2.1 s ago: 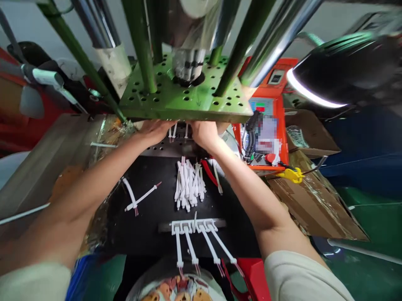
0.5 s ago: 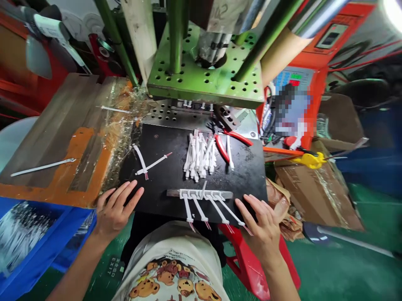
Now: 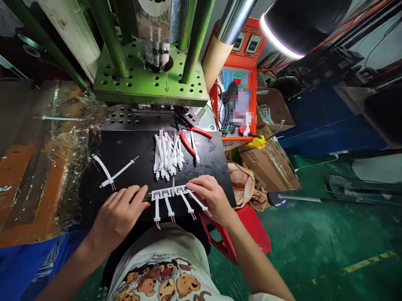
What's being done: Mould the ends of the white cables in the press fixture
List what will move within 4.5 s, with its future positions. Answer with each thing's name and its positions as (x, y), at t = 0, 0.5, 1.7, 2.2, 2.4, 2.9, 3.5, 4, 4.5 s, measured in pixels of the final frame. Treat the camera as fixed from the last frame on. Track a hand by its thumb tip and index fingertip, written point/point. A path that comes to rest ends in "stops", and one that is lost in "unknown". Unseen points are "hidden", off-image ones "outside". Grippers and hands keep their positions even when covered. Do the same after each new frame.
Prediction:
white plastic moulding runner: (171, 191) (153, 164) (169, 185) (256, 195) (260, 191) hidden hidden hidden hidden
short white cable: (157, 210) (157, 210) (157, 210) (157, 210) (157, 210) (157, 210) (143, 172) (154, 156) hidden
short white cable: (169, 207) (169, 207) (169, 207) (169, 207) (169, 207) (169, 207) (149, 170) (159, 154) hidden
short white cable: (187, 202) (187, 202) (187, 202) (187, 202) (187, 202) (187, 202) (183, 209) (174, 153) hidden
short white cable: (198, 201) (198, 201) (198, 201) (198, 201) (198, 201) (198, 201) (190, 210) (178, 149) hidden
left hand: (143, 203)/(145, 190) (142, 197)/(148, 198) (158, 169)/(164, 168) unknown
right hand: (194, 195)/(187, 188) (166, 141)/(153, 142) (199, 159)/(190, 158) (291, 196)/(289, 185) (283, 194)/(281, 189) (195, 209)/(187, 202) (189, 206)/(181, 206) (173, 151)/(179, 161) (168, 158)/(170, 166)

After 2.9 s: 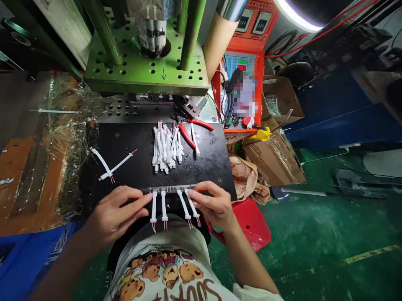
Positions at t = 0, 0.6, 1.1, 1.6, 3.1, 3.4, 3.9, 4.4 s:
slotted metal fixture bar: (170, 190) (168, 191) (168, 191) (168, 191) (168, 191) (168, 191) (161, 191) (172, 189)
short white cable: (154, 207) (141, 164) (152, 148) hidden hidden hidden hidden hidden
short white cable: (164, 207) (146, 162) (157, 146) hidden hidden hidden hidden hidden
short white cable: (183, 205) (181, 202) (172, 146) hidden hidden hidden hidden hidden
short white cable: (192, 205) (188, 203) (176, 141) hidden hidden hidden hidden hidden
short white cable: (101, 161) (101, 161) (101, 161) (101, 161) (113, 166) (108, 150) (115, 221) (162, 204)
short white cable: (58, 111) (58, 111) (58, 111) (58, 111) (54, 114) (54, 114) (185, 199) (182, 207)
left hand: (142, 207)/(154, 196) (151, 163)/(152, 170) (162, 145)/(154, 155) (161, 140)/(160, 150) (96, 156)/(100, 157) (80, 153)/(92, 151) (130, 200)/(135, 195) (161, 195)/(166, 195)
right hand: (194, 202)/(185, 195) (187, 198)/(178, 198) (172, 144)/(178, 154) (166, 151)/(169, 159) (74, 108)/(81, 113) (72, 106)/(76, 112) (178, 194)/(174, 194) (180, 195)/(174, 195)

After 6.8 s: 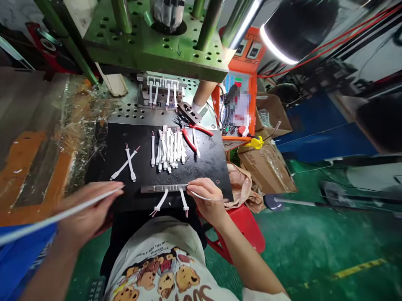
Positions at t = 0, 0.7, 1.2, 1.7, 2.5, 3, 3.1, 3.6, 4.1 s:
slotted metal fixture bar: (168, 188) (171, 189) (173, 189) (173, 189) (160, 184) (150, 133) (156, 124) hidden hidden
slotted metal fixture bar: (162, 81) (162, 81) (162, 85) (162, 89) (213, 190) (159, 191) stops
white plastic moulding runner: (163, 80) (163, 80) hidden hidden (220, 188) (161, 189) stops
short white cable: (151, 94) (151, 94) (151, 94) (146, 96) (213, 201) (144, 202) stops
short white cable: (156, 94) (156, 94) (156, 94) (152, 96) (221, 202) (152, 202) stops
short white cable: (168, 96) (168, 96) (168, 96) (166, 99) (240, 204) (171, 202) stops
short white cable: (175, 98) (175, 98) (175, 98) (175, 101) (254, 205) (183, 201) stops
short white cable: (161, 201) (161, 201) (161, 201) (161, 201) (146, 199) (116, 147) (129, 138) hidden hidden
short white cable: (183, 200) (183, 200) (183, 200) (183, 200) (172, 201) (150, 151) (160, 141) hidden hidden
long white cable: (205, 198) (203, 205) (199, 200) (199, 200) (194, 210) (170, 174) (179, 161) (180, 104) (176, 105)
long white cable: hidden (159, 213) (161, 201) (161, 201) (143, 205) (90, 169) (113, 155) (150, 100) (149, 101)

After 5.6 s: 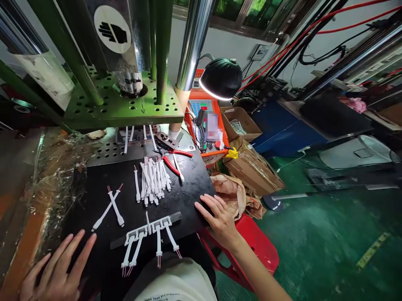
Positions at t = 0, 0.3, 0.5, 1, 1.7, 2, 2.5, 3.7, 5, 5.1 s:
slotted metal fixture bar: (146, 230) (146, 230) (146, 230) (145, 229) (152, 226) (154, 224) (154, 220) stops
white plastic moulding runner: (149, 227) (149, 227) (149, 227) (147, 227) (167, 167) (245, 194) hidden hidden hidden hidden
short white cable: (128, 253) (128, 253) (128, 253) (128, 253) (128, 253) (128, 253) (138, 260) (140, 200) hidden hidden
short white cable: (136, 252) (136, 252) (136, 252) (136, 252) (136, 252) (136, 252) (142, 256) (146, 199) hidden hidden
short white cable: (159, 242) (159, 242) (159, 242) (159, 242) (159, 242) (159, 242) (162, 243) (152, 198) hidden hidden
short white cable: (172, 239) (172, 239) (172, 239) (172, 239) (172, 239) (172, 239) (169, 242) (157, 198) hidden hidden
right hand: (210, 218)/(195, 204) (210, 218)/(194, 204) (206, 216)/(193, 204) (170, 231)/(166, 219) (171, 168)/(163, 166) (251, 190)/(250, 185) (167, 240)/(157, 235) (147, 190)/(158, 198) (152, 175)/(161, 187) (151, 175)/(160, 187)

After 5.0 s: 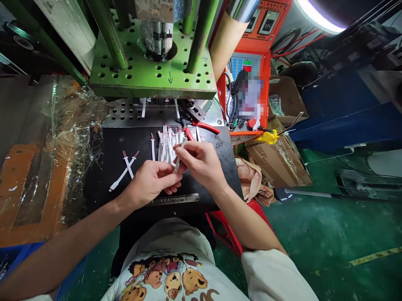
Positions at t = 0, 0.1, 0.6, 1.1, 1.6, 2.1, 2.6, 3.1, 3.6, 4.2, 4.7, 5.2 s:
white cable with moulded plug: (198, 135) (198, 135) (198, 135) (198, 135) (198, 135) (198, 135) (198, 135) (204, 141) (221, 144) (214, 140) (202, 136) (179, 141)
white cable with moulded plug: (178, 159) (178, 163) (178, 167) (179, 168) (180, 168) (180, 168) (134, 163) (134, 162) (139, 149) stops
left hand: (187, 176)/(180, 182) (187, 184)/(180, 185) (186, 191)/(179, 189) (183, 187)/(180, 188) (181, 188)/(180, 188) (181, 187)/(178, 188) (136, 183)/(129, 163) (139, 172)/(127, 153) (133, 160)/(126, 142) (165, 158)/(156, 147) (175, 162)/(156, 138) (161, 151)/(156, 143)
right hand: (174, 148)/(183, 163) (173, 148)/(182, 163) (173, 150)/(179, 165) (174, 152)/(181, 168) (174, 152)/(180, 167) (174, 152)/(179, 167) (210, 143)/(207, 141) (204, 158)/(203, 151) (216, 165)/(210, 160) (210, 159)/(203, 157) (201, 157)/(195, 152) (183, 151)/(175, 148)

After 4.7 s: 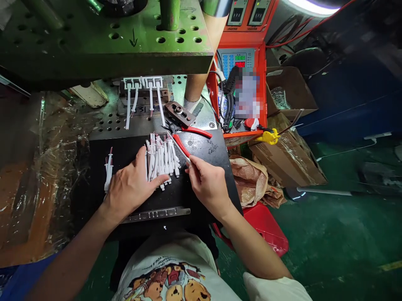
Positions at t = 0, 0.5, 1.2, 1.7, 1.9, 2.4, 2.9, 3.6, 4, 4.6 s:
bundle of white cables: (161, 159) (153, 161) (150, 165) (128, 161) (92, 169) (65, 184) (72, 188) (130, 158) (134, 149) (134, 169)
white cable with moulded plug: (182, 148) (160, 153) (191, 142) (174, 148) (149, 157) (116, 144) (103, 167) (88, 170) stops
left hand: (163, 172)/(143, 147) (148, 162)/(144, 152) (157, 161)/(147, 150) (136, 158)/(135, 150) (99, 159)/(104, 142) (65, 175)/(77, 154) (75, 172)/(75, 159) (155, 165)/(150, 151) (145, 139)/(146, 142) (142, 155)/(149, 159)
right hand: (189, 167)/(183, 161) (170, 161)/(162, 158) (196, 154)/(190, 148) (188, 161)/(181, 154) (172, 165)/(165, 161) (142, 154)/(141, 156) (128, 170)/(128, 168) (158, 166)/(150, 168) (171, 179)/(163, 173) (183, 165)/(177, 158)

